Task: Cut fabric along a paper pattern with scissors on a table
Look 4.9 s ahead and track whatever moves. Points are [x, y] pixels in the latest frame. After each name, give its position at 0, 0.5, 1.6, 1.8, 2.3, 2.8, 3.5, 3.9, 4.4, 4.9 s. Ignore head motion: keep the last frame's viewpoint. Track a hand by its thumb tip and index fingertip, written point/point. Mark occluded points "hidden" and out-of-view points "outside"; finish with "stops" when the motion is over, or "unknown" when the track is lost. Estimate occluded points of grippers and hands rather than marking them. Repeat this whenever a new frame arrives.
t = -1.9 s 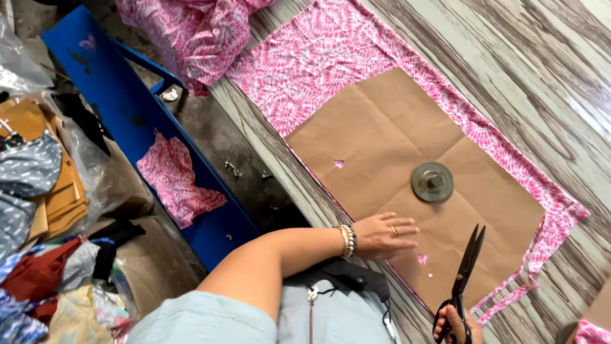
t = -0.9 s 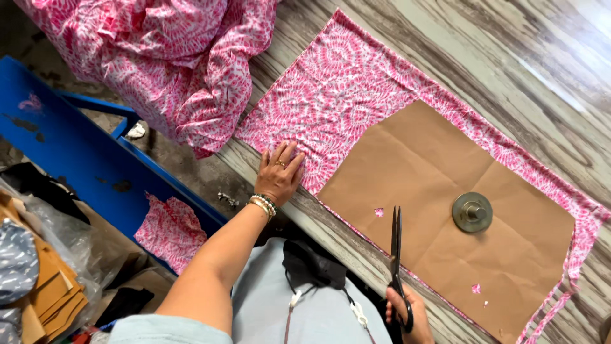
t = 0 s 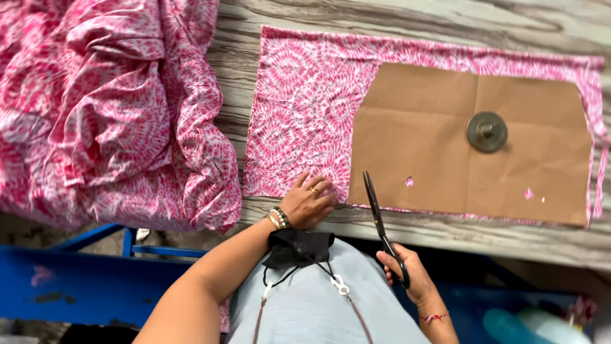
black tailor's scissors: [381, 230] [355, 265] [341, 242] [343, 239] [345, 227] [346, 214] [347, 191] [350, 183] [351, 177] [367, 222]
left hand: [334, 208]/[336, 193] [332, 202]/[333, 192] [332, 201]/[331, 194] [332, 200]/[330, 195] [332, 201]/[329, 196] [331, 200]/[329, 196] [331, 197]/[328, 194] stops
right hand: [378, 254]/[388, 263] [347, 285]/[351, 295] [326, 261]/[333, 276] [327, 254]/[335, 269] [330, 243]/[337, 257] [330, 230]/[338, 245] [330, 202]/[341, 221] [334, 194]/[344, 211] [338, 187]/[344, 205] [365, 238]/[368, 254]

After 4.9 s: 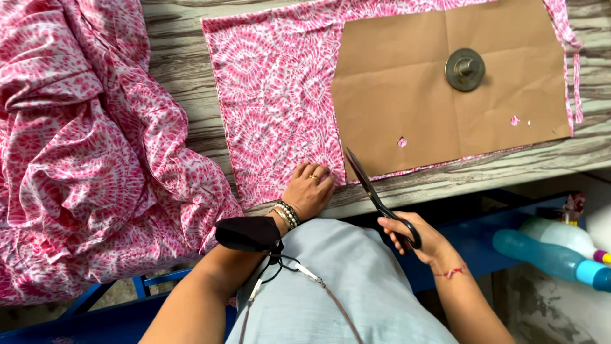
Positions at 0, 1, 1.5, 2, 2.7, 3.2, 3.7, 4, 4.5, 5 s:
black tailor's scissors: [376, 201] [394, 211] [391, 207] [388, 205] [356, 186] [346, 162] [342, 158] [341, 148] [340, 146] [335, 146]
left hand: [335, 184]/[334, 178] [350, 199]/[349, 182] [348, 204]/[353, 185] [349, 205]/[353, 185] [334, 183]/[330, 182] [331, 178]/[327, 178] [331, 178]/[326, 178] [331, 178]/[326, 178] [331, 177]/[326, 177] [330, 183]/[327, 177]
right hand: [379, 217]/[385, 231] [388, 228]/[388, 241] [386, 227]/[386, 239] [383, 224]/[384, 237] [352, 199]/[357, 214] [340, 173]/[346, 191] [330, 167]/[341, 183] [330, 158]/[340, 174] [330, 158]/[342, 173] [327, 154]/[334, 171]

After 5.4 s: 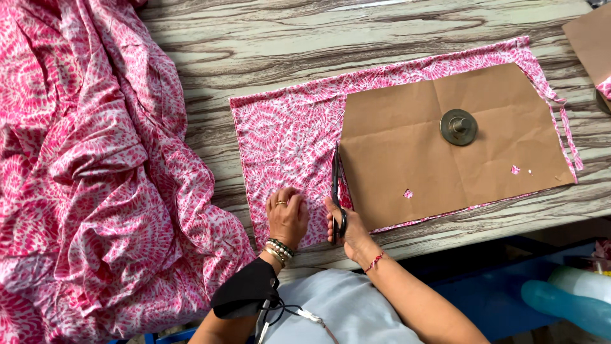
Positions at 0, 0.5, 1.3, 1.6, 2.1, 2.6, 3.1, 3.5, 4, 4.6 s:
black tailor's scissors: [335, 194] [331, 188] [333, 178] [334, 168] [334, 157] [336, 146] [337, 141] stops
right hand: [326, 197]/[328, 217] [321, 189]/[320, 211] [321, 178]/[324, 200] [322, 168]/[325, 190] [322, 157]/[327, 180] [324, 146]/[328, 169] [325, 139]/[329, 162] stops

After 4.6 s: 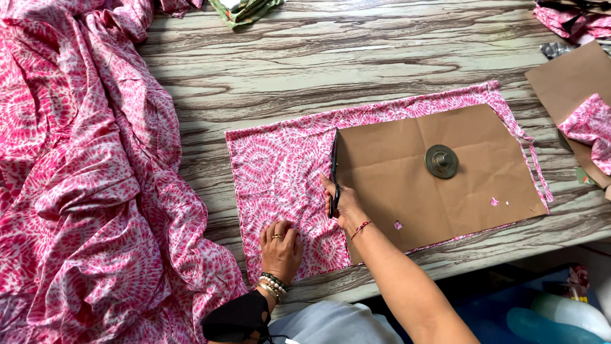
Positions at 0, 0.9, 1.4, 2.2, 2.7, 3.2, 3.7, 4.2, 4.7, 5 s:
black tailor's scissors: [333, 174] [334, 164] [334, 158] [338, 156] [387, 246] [398, 275] [416, 272] [497, 253] [548, 218] [541, 215]
pink patterned fabric offcut: [282, 191] [282, 191] [282, 191] [282, 191] [282, 191] [280, 200] [270, 193] [254, 198] stops
left hand: [298, 237]/[297, 232] [296, 238]/[295, 233] [295, 240]/[295, 235] [295, 238]/[295, 233] [263, 220]/[254, 213] [236, 215]/[231, 204] [266, 227]/[254, 213] [369, 233]/[366, 218] [410, 225]/[401, 213] [410, 217]/[408, 203]
right hand: [321, 176]/[327, 191] [321, 164]/[329, 183] [322, 159]/[329, 177] [334, 157]/[334, 177] [384, 255]/[381, 271] [397, 286]/[392, 300] [414, 281]/[407, 298] [496, 263]/[492, 279] [545, 231]/[542, 246] [541, 224]/[538, 240]

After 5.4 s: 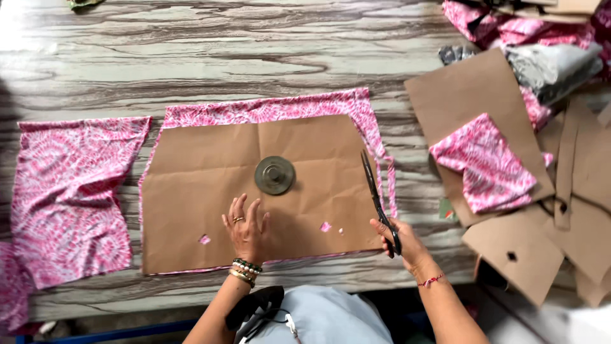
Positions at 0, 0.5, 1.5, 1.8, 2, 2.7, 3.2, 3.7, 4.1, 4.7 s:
black tailor's scissors: [378, 204] [397, 151] [395, 112] [412, 115] [434, 103] [421, 96] [411, 98] [403, 99] [398, 101] [392, 102]
left hand: [268, 215]/[260, 202] [314, 197]/[298, 182] stops
right hand: [372, 218]/[377, 232] [400, 168]/[411, 179] [408, 126]/[426, 116] [428, 125]/[446, 112] [448, 116]/[468, 104] [440, 109]/[450, 83] [430, 111]/[440, 92] [421, 111]/[432, 96] [416, 112]/[429, 96] [409, 114]/[421, 96]

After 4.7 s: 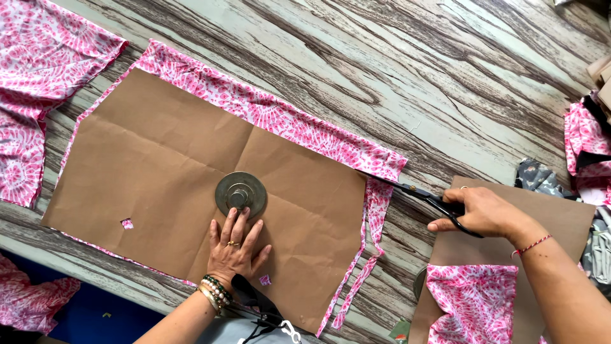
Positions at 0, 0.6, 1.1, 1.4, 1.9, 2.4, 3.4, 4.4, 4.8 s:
black tailor's scissors: [422, 198] [405, 192] [391, 186] [389, 184] [373, 177] [357, 171] [324, 161] [296, 148] [281, 144]
left hand: [268, 246]/[261, 221] [268, 245]/[260, 222] [267, 246]/[259, 222] [266, 245]/[258, 223] [263, 246]/[255, 223] [227, 208]/[209, 181] [211, 143]/[184, 114] [208, 142]/[183, 114] unknown
right hand: [430, 228]/[458, 215] [412, 223]/[444, 211] [398, 218]/[430, 204] [398, 216]/[430, 203] [381, 211]/[412, 196] [365, 206]/[387, 192] [332, 196]/[358, 183] [303, 187]/[331, 170] [288, 182]/[318, 165]

